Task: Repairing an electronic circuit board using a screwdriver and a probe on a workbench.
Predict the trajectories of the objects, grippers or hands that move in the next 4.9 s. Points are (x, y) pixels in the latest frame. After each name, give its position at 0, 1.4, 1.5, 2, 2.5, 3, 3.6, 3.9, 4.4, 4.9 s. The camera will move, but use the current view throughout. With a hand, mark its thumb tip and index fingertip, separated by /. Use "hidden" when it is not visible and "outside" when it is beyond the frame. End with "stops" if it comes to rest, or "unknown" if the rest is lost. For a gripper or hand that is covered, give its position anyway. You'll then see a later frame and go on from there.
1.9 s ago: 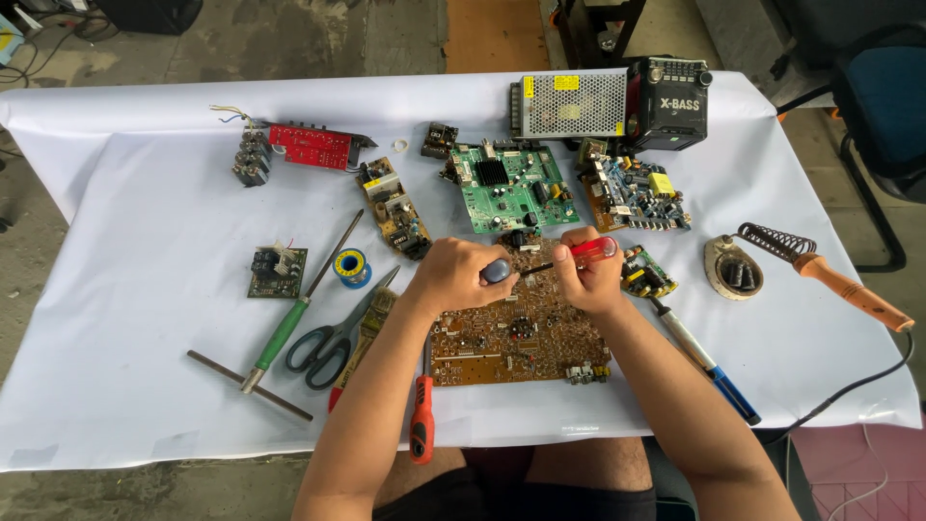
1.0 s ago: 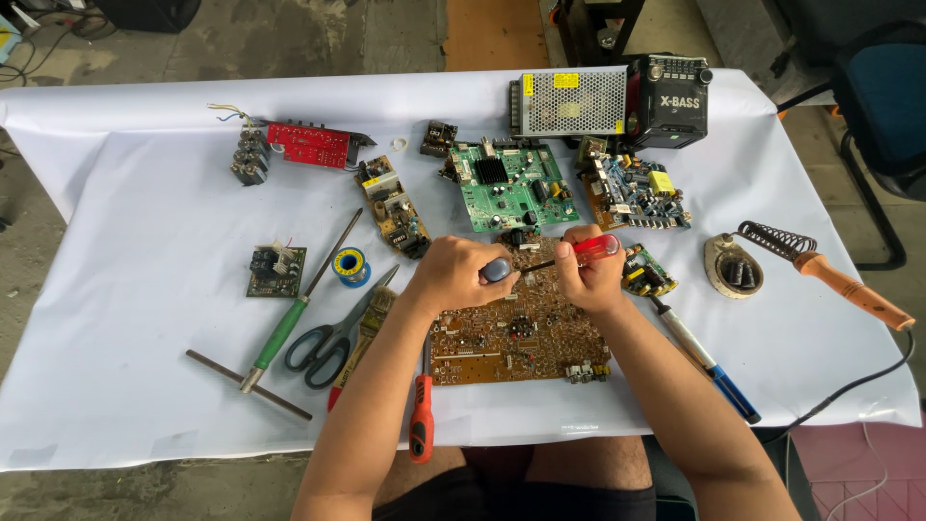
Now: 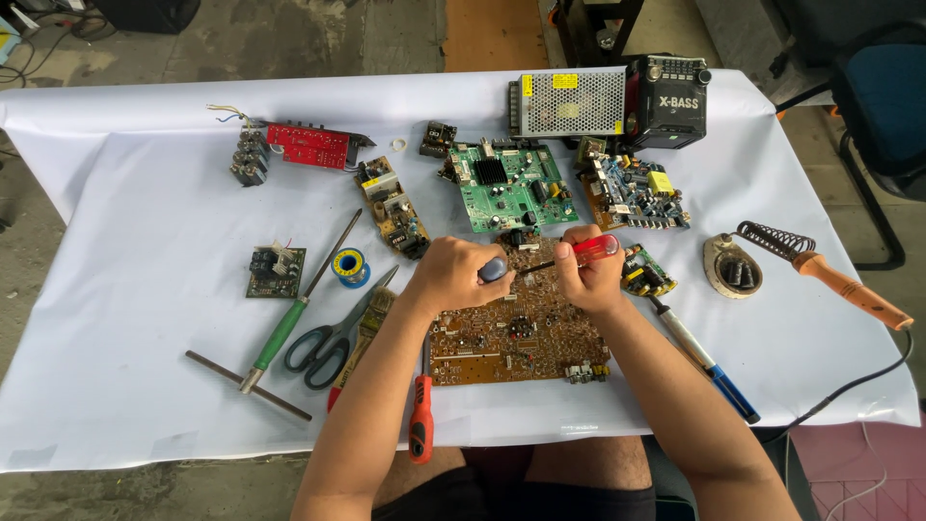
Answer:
red-handled screwdriver: (579, 253) (581, 270) (579, 264) (580, 273) (577, 270) (581, 270) (565, 277) (570, 273) (575, 268) (575, 265)
probe tool with blue-grey handle: (492, 271) (495, 276) (495, 276) (496, 274) (497, 274) (498, 276) (498, 276) (502, 278) (504, 283) (509, 283)
left hand: (517, 277)/(500, 272) (521, 284)/(498, 283) (521, 284)/(498, 282) (521, 283)/(499, 280) (523, 283)/(499, 279) (524, 288)/(502, 281) (528, 290)/(506, 281) (532, 290)/(513, 288) (526, 299)/(519, 295) (531, 299)/(523, 293)
right hand: (563, 241)/(562, 247) (563, 260)/(567, 269) (563, 253)/(564, 267) (562, 261)/(565, 273) (560, 259)/(565, 270) (570, 260)/(565, 272) (556, 273)/(548, 284) (564, 266)/(554, 278) stops

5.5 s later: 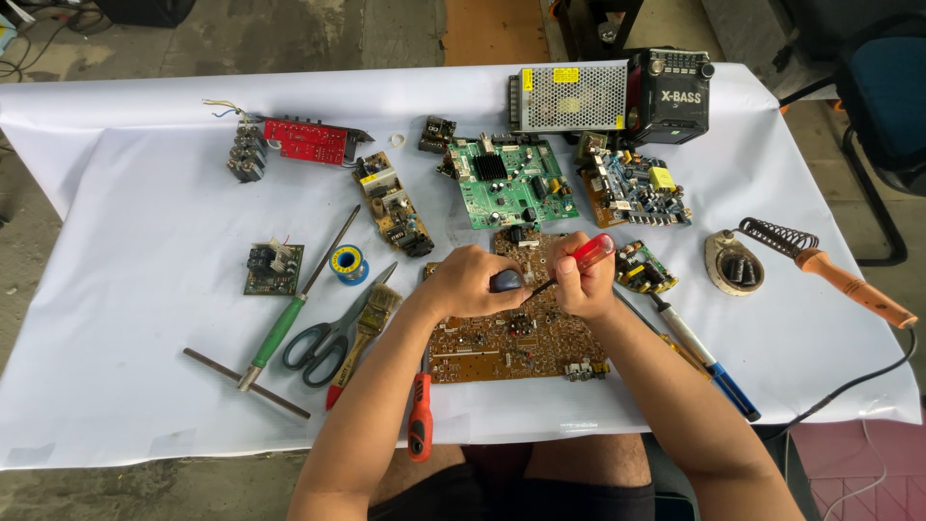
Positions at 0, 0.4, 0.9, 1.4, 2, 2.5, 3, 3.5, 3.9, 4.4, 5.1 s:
right hand: (564, 259)/(555, 271) (564, 258)/(555, 270) (562, 259)/(554, 271) (566, 257)/(555, 269) (568, 255)/(557, 267) (571, 251)/(558, 264) (575, 248)/(561, 261) (575, 249)/(560, 260) (571, 248)/(557, 261) (576, 241)/(559, 258) (575, 252)/(557, 263)

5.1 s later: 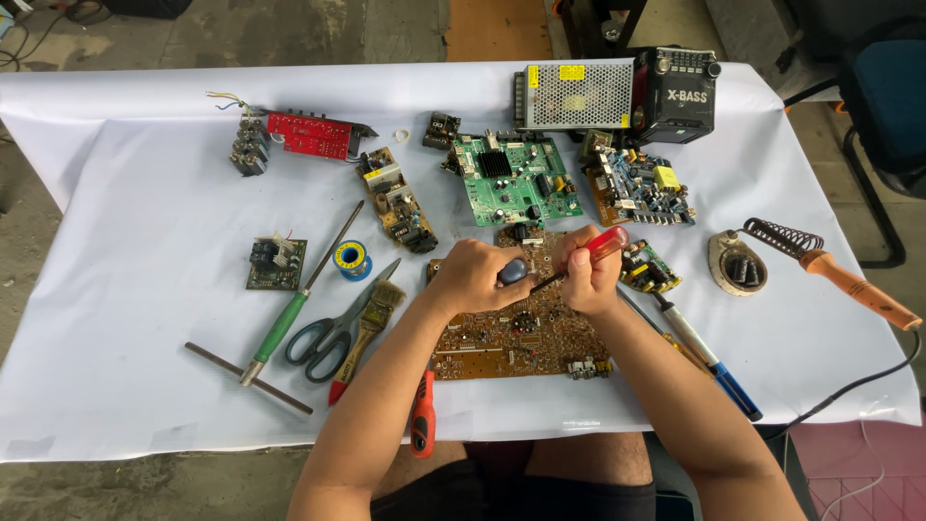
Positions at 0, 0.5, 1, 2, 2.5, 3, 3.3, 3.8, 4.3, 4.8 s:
red-handled screwdriver: (583, 256) (587, 252) (582, 251) (571, 256) (572, 255) (568, 259) (563, 262) stops
probe tool with blue-grey handle: (512, 271) (513, 271) (510, 270) (488, 259) stops
left hand: (538, 282)/(518, 278) (538, 282)/(518, 279) (535, 280)/(513, 279) (511, 267)/(489, 265) (512, 261)/(489, 262) (514, 264)/(491, 263) (517, 263)/(493, 263) (512, 259)/(490, 261) (517, 263)/(492, 264) (522, 260)/(492, 265)
right hand: (581, 250)/(562, 261) (587, 244)/(570, 257) (576, 242)/(559, 259) (559, 250)/(548, 254) (560, 252)/(549, 251) (553, 255)/(546, 255) (543, 261)/(542, 257) stops

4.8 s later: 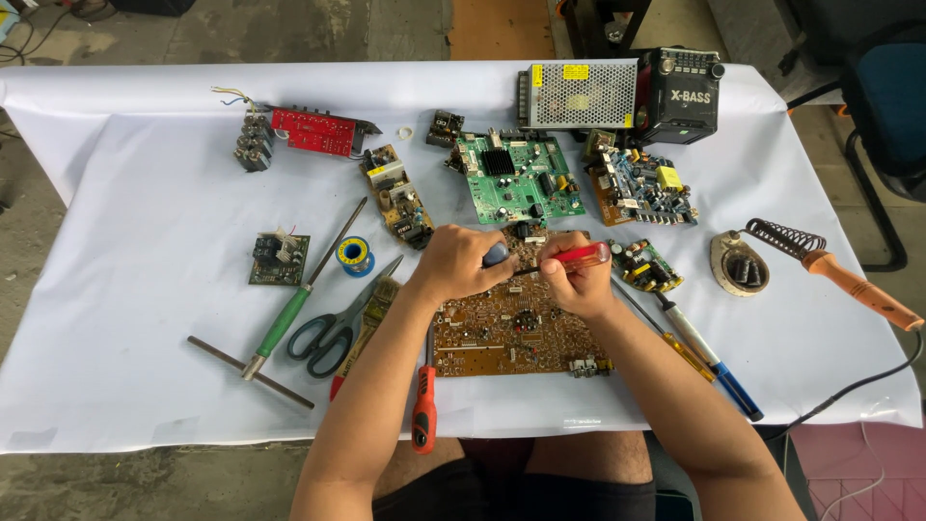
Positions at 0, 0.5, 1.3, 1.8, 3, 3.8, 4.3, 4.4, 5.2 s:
red-handled screwdriver: (564, 260) (570, 259) (584, 244) (584, 238) (578, 236) (577, 238) (582, 248) stops
left hand: (526, 259)/(495, 263) (528, 265)/(499, 265) (515, 250)/(494, 255) (516, 248)/(499, 249) (525, 253)/(514, 241) (530, 262)/(523, 249) (532, 263)/(520, 255) stops
right hand: (542, 257)/(542, 256) (550, 256)/(549, 257) (566, 235)/(564, 236) (568, 226)/(565, 230) (562, 223)/(565, 230) (561, 224)/(565, 236) (563, 231)/(570, 247) stops

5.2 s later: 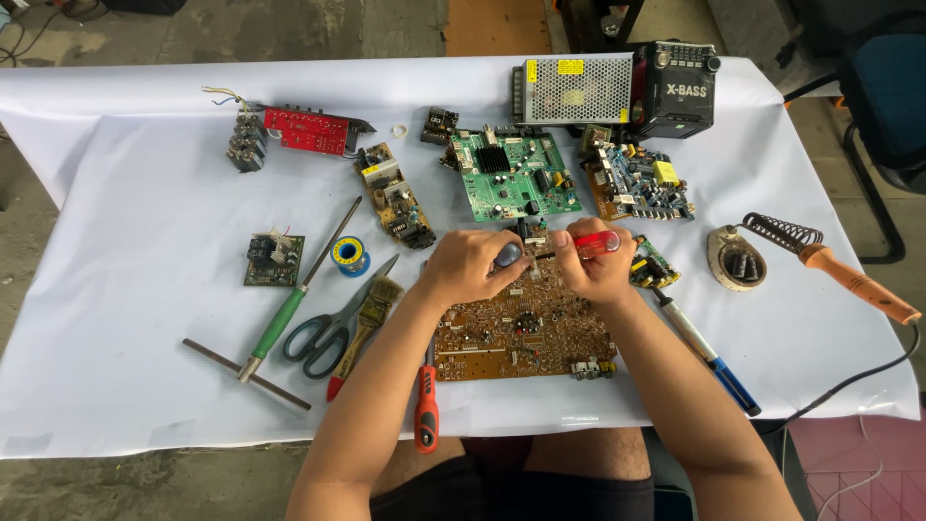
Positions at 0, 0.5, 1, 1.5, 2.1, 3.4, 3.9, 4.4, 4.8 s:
right hand: (561, 230)/(567, 247) (562, 226)/(567, 242) (569, 217)/(570, 230) (570, 218)/(570, 230) (574, 214)/(573, 228) (570, 216)/(570, 227) stops

